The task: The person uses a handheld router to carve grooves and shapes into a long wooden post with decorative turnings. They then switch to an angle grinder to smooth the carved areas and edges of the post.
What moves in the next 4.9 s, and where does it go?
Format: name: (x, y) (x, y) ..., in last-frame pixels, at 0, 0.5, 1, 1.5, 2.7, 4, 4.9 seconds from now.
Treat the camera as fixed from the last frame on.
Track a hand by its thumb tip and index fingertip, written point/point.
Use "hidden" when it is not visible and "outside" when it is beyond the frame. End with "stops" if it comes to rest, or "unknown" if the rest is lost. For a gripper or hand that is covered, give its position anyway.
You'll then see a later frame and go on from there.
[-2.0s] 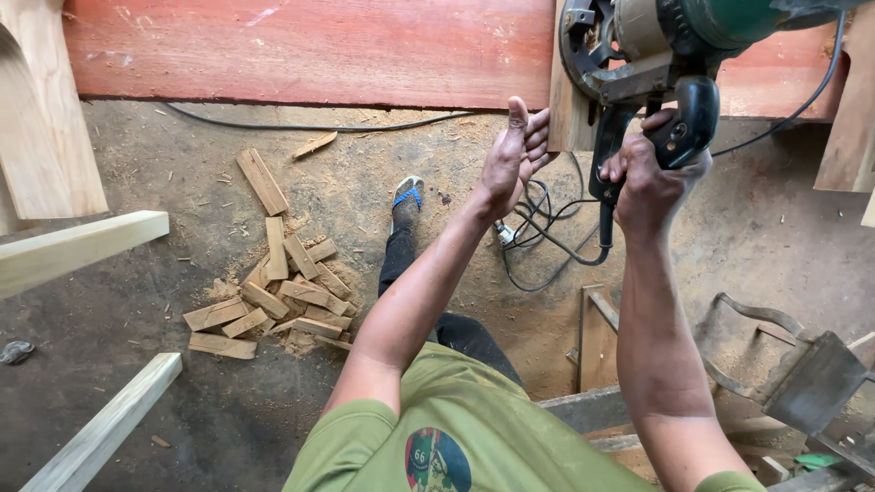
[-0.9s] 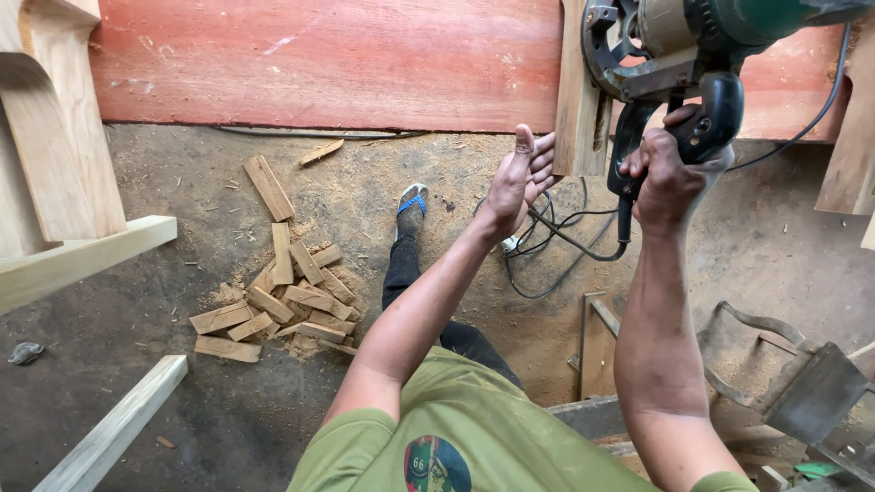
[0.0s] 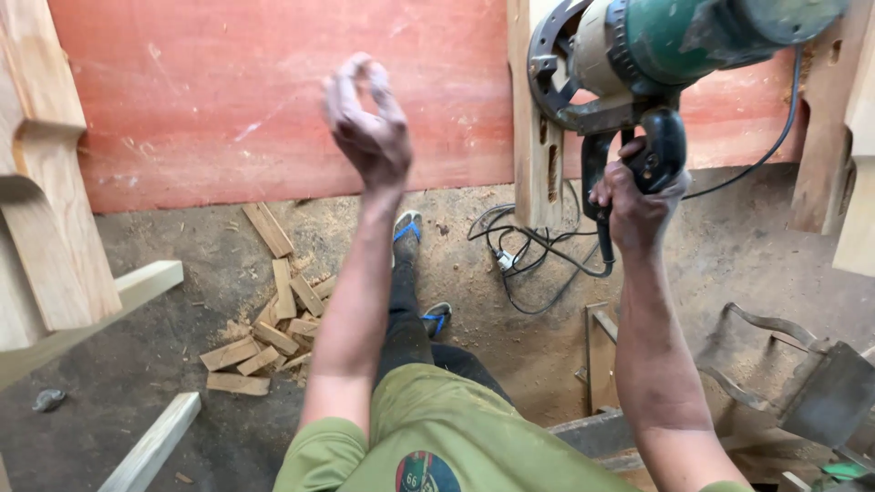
green handheld router: (640, 61) (645, 8) outside outside outside outside outside
left hand: (373, 75)/(372, 65) (325, 26)/(256, 7) (333, 25)/(261, 7) (337, 27)/(265, 8) (341, 25)/(270, 4) (338, 17)/outside (337, 14)/outside
right hand: (611, 163)/(618, 156) (605, 130)/(609, 124) (603, 110)/(607, 100) (611, 84)/(615, 74) outside outside outside

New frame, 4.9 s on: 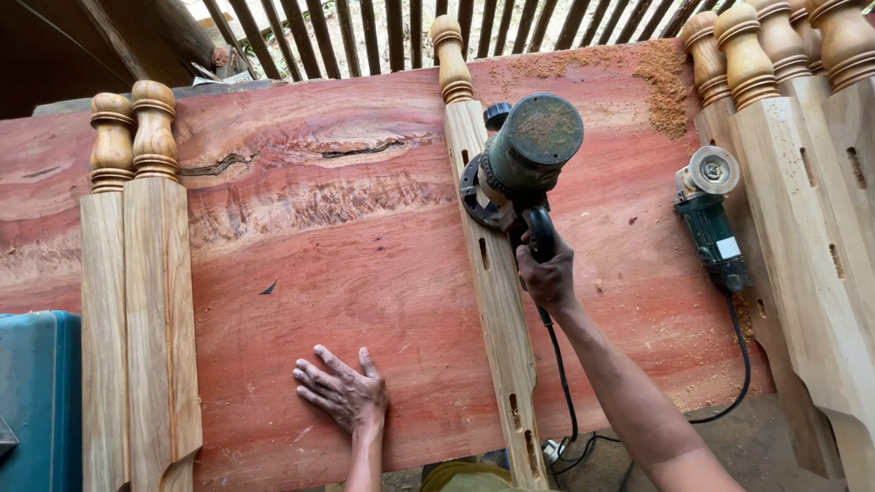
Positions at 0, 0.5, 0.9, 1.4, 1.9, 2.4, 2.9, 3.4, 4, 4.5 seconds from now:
green handheld router: (517, 167) (515, 149) (513, 137) (508, 117) (504, 105) (500, 100) (501, 94) (499, 87) (494, 81) (556, 109)
right hand: (523, 245)/(523, 243) (519, 230)/(522, 229) (517, 219)/(519, 217) (513, 197)/(518, 196) (513, 183)/(512, 178) (511, 176)/(509, 167) (510, 164)/(507, 158) (509, 153)/(507, 147) (504, 134)/(506, 132) (555, 187)/(556, 184)

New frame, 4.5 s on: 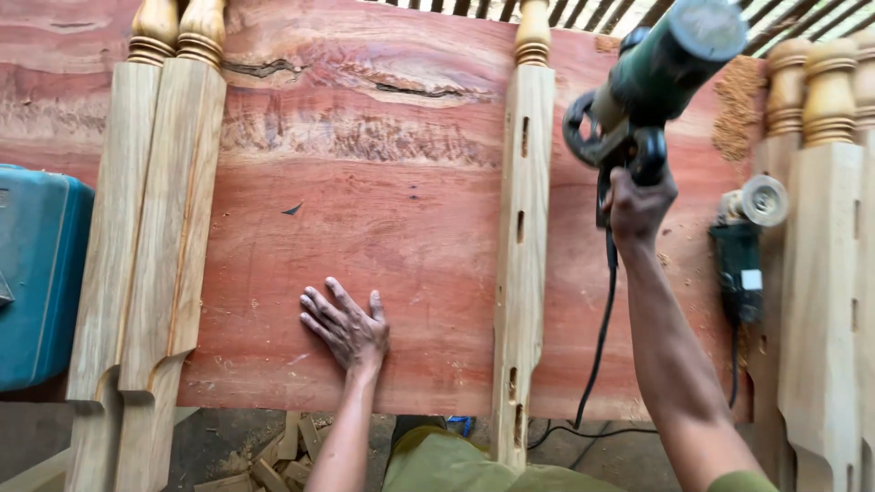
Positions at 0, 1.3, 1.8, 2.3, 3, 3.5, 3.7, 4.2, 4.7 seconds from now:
green handheld router: (643, 93) (702, 439) (683, 407) (613, 258) (554, 117) (544, 80) stops
wooden post with turned end: (524, 227) (502, 249) (489, 260) (485, 263) (495, 250) (500, 249) stops
left hand: (373, 292)/(329, 282) (518, 473)/(499, 446) outside/(495, 478) (493, 439)/(492, 454) (493, 431)/(486, 435) stops
right hand: (615, 174)/(618, 171) (674, 488)/(679, 485) (661, 471)/(666, 461) (587, 339)/(598, 323) (536, 192)/(539, 195) (534, 157)/(539, 155) (531, 157)/(536, 155) (532, 161)/(539, 159) (529, 158)/(535, 150)

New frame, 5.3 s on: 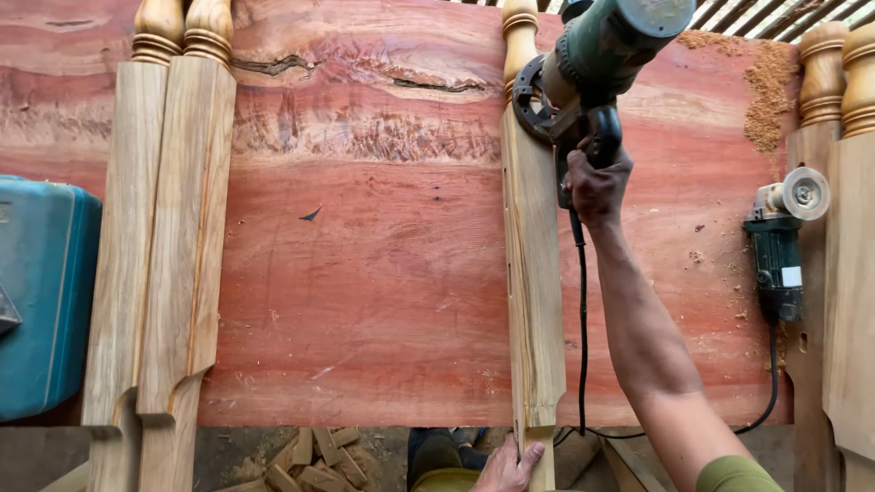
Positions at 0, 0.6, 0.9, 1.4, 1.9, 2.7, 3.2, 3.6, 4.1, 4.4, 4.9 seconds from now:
green handheld router: (591, 66) (588, 69) (584, 81) (585, 115) (592, 169) (596, 251) (601, 287) (599, 331) (593, 369) (594, 387) (593, 417)
wooden post with turned end: (535, 239) (534, 238) (533, 242) (532, 239) (531, 250) (532, 288) (529, 296) (530, 324) (528, 342) (527, 336) (530, 362)
left hand: (540, 442)/(525, 438) (541, 440)/(524, 440) (542, 443)/(514, 435) (536, 442)/(520, 440) (536, 446)/(522, 448) (540, 450)/(523, 454) (536, 439)/(525, 449) (534, 448)/(531, 452) (511, 447)/(535, 439) (505, 431)/(523, 423) (510, 434)/(526, 418)
right hand: (573, 148)/(582, 152) (571, 156)/(581, 158) (568, 166)/(576, 168) (564, 200)/(573, 202) (568, 251)/(575, 255) (573, 328)/(575, 325) (574, 362)/(576, 360) (577, 399)/(581, 398) (574, 432)/(580, 431) (573, 450)/(579, 450) (570, 478)/(576, 479)

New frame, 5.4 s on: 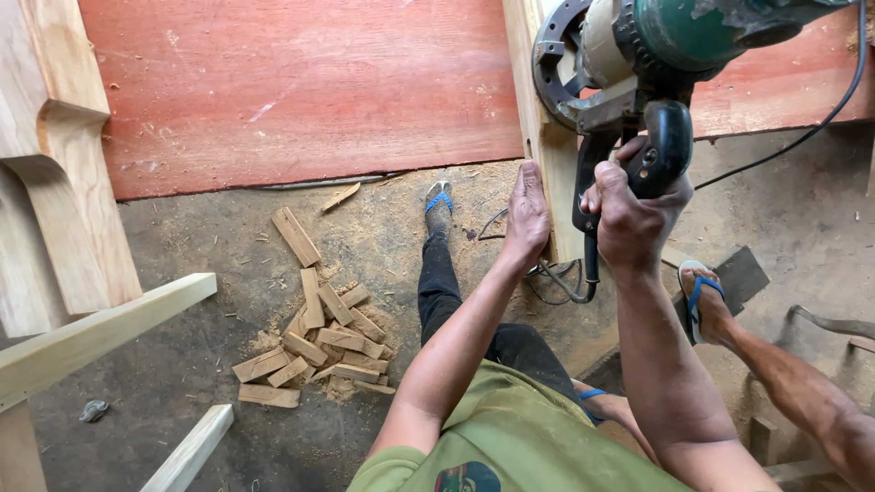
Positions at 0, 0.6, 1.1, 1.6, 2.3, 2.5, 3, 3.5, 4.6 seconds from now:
green handheld router: (640, 48) (640, 64) (634, 73) (628, 102) (628, 123) (629, 122) (625, 107) (622, 102) (647, 90)
wooden post with turned end: (540, 89) (541, 106) (542, 124) (547, 150) (556, 179) (554, 179) (551, 164) (547, 154) (544, 145)
left hand: (526, 165)/(533, 158) (520, 165)/(533, 158) (519, 164)/(527, 159) (518, 165)/(530, 155) (527, 171)/(533, 153) (527, 173)/(530, 154) (528, 169)/(531, 156) (526, 170)/(534, 158) (526, 170)/(553, 176)
right hand: (603, 162)/(611, 156) (604, 171)/(614, 164) (602, 181)/(610, 174) (608, 210)/(616, 205) (616, 226)/(624, 219) (615, 222)/(624, 216) (612, 201)/(618, 196) (617, 184)/(623, 180) (653, 165)/(663, 160)

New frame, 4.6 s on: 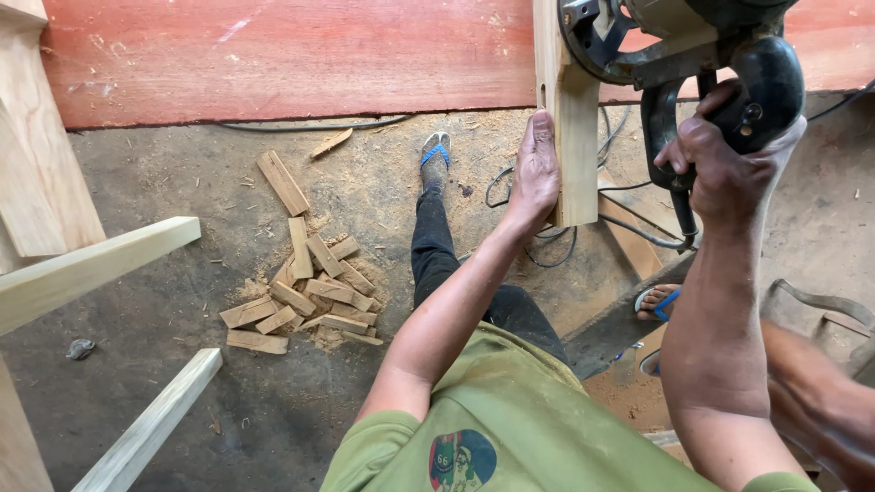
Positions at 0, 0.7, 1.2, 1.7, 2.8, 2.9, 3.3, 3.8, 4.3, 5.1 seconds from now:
green handheld router: (697, 25) outside outside outside outside outside outside outside outside outside
wooden post with turned end: (565, 89) outside outside outside outside outside outside outside outside outside
left hand: (541, 117)/(569, 127) (544, 108)/(544, 114) (539, 112)/(555, 116) (633, 96)/outside (611, 66)/outside (611, 66)/outside (613, 69)/outside (612, 72)/outside (613, 68)/outside (610, 64)/outside
right hand: (689, 119)/(702, 113) (674, 86)/(681, 82) (664, 53)/(674, 42) (668, 13)/outside outside outside outside outside outside outside

